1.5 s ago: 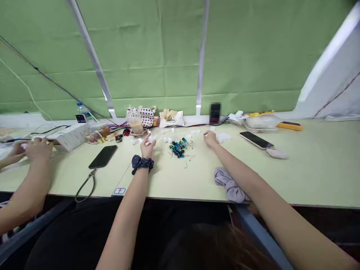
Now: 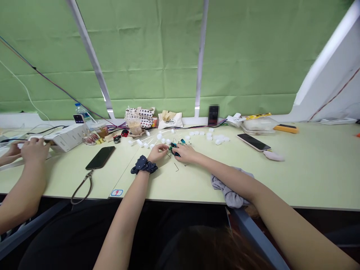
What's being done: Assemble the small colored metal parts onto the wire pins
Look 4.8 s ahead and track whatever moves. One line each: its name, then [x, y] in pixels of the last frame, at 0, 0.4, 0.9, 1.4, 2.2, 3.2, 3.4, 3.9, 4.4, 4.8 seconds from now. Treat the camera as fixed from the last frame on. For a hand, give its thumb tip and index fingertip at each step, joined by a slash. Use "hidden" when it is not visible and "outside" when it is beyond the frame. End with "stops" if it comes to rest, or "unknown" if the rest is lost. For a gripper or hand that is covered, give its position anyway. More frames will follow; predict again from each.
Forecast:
left hand: [169, 151]/[170, 149] [169, 150]/[170, 149] [169, 150]/[169, 149] [169, 149]/[169, 149] [168, 143]/[169, 141] [175, 155]/[178, 152] [172, 153]/[175, 151] [173, 154]/[175, 152] [173, 155]/[176, 152] [176, 152]/[177, 148]
right hand: [176, 156]/[175, 153] [177, 159]/[175, 156] [182, 156]/[178, 155] [180, 154]/[177, 156] [184, 134]/[181, 130] [186, 137]/[184, 137] [187, 136]/[190, 134] [185, 141]/[188, 137] [185, 140]/[187, 138] [185, 137]/[185, 135]

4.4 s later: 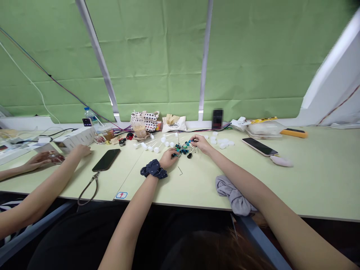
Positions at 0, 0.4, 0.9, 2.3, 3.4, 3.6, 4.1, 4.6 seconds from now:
small bunch of blue metal parts: [174, 155] [176, 153] [174, 148] [176, 149] stops
left hand: [177, 158]/[180, 155] [180, 156]/[181, 151] [178, 150]/[183, 149] [179, 151]/[179, 157] [178, 152]/[178, 157] [180, 154]/[179, 160] [180, 152]/[182, 152] [182, 154]/[182, 155]
right hand: [189, 143]/[191, 141] [189, 140]/[190, 138] [174, 148]/[171, 147] [178, 148]/[175, 146] [179, 150]/[177, 147] [178, 151]/[175, 148] [177, 149]/[175, 148] [176, 150]/[177, 150]

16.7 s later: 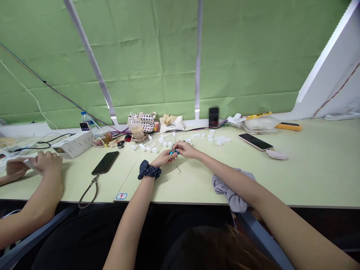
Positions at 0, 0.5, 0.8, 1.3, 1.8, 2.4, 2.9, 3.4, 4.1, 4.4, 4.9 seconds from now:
small bunch of blue metal parts: [173, 152] [173, 154] [173, 155] [173, 154] [173, 155] [173, 155] [173, 155] [173, 155] [171, 154] [164, 151] [159, 153]
left hand: [178, 154]/[176, 158] [179, 157]/[176, 159] [179, 158]/[177, 159] [179, 157]/[176, 158] [180, 157]/[176, 159] [180, 158]/[176, 159] [180, 158]/[176, 159] [181, 158]/[177, 159] [177, 155]/[174, 158] [167, 150]/[166, 150] [161, 154]/[160, 152]
right hand: [176, 151]/[174, 150] [179, 157]/[183, 151] [179, 158]/[179, 156] [181, 158]/[179, 155] [182, 156]/[182, 158] [182, 157]/[181, 158] [182, 157]/[182, 159] [181, 159]/[182, 160] [181, 157]/[181, 161] [191, 142]/[189, 143] [199, 144]/[199, 145]

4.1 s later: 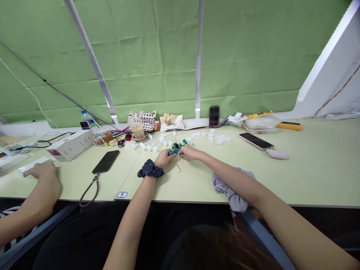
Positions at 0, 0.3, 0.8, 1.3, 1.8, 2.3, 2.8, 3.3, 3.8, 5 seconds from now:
small bunch of blue metal parts: [171, 153] [164, 150] [160, 152] [160, 153] [159, 153] [159, 154] [159, 155] [159, 155] [159, 155] hidden
left hand: [178, 154]/[174, 157] [168, 149]/[166, 149] [161, 153]/[161, 151] [161, 154]/[161, 153] [161, 154]/[162, 152] [168, 152]/[168, 149] [158, 149]/[157, 144] [153, 145]/[151, 143] [158, 145]/[158, 143] [166, 146]/[166, 145]
right hand: [182, 156]/[182, 160] [191, 141]/[189, 142] [199, 144]/[199, 144] [202, 141]/[203, 142] [201, 141]/[203, 144] [181, 150]/[179, 148] [175, 153]/[172, 153] [177, 140]/[171, 139] [182, 133]/[180, 132] [175, 139]/[173, 138]

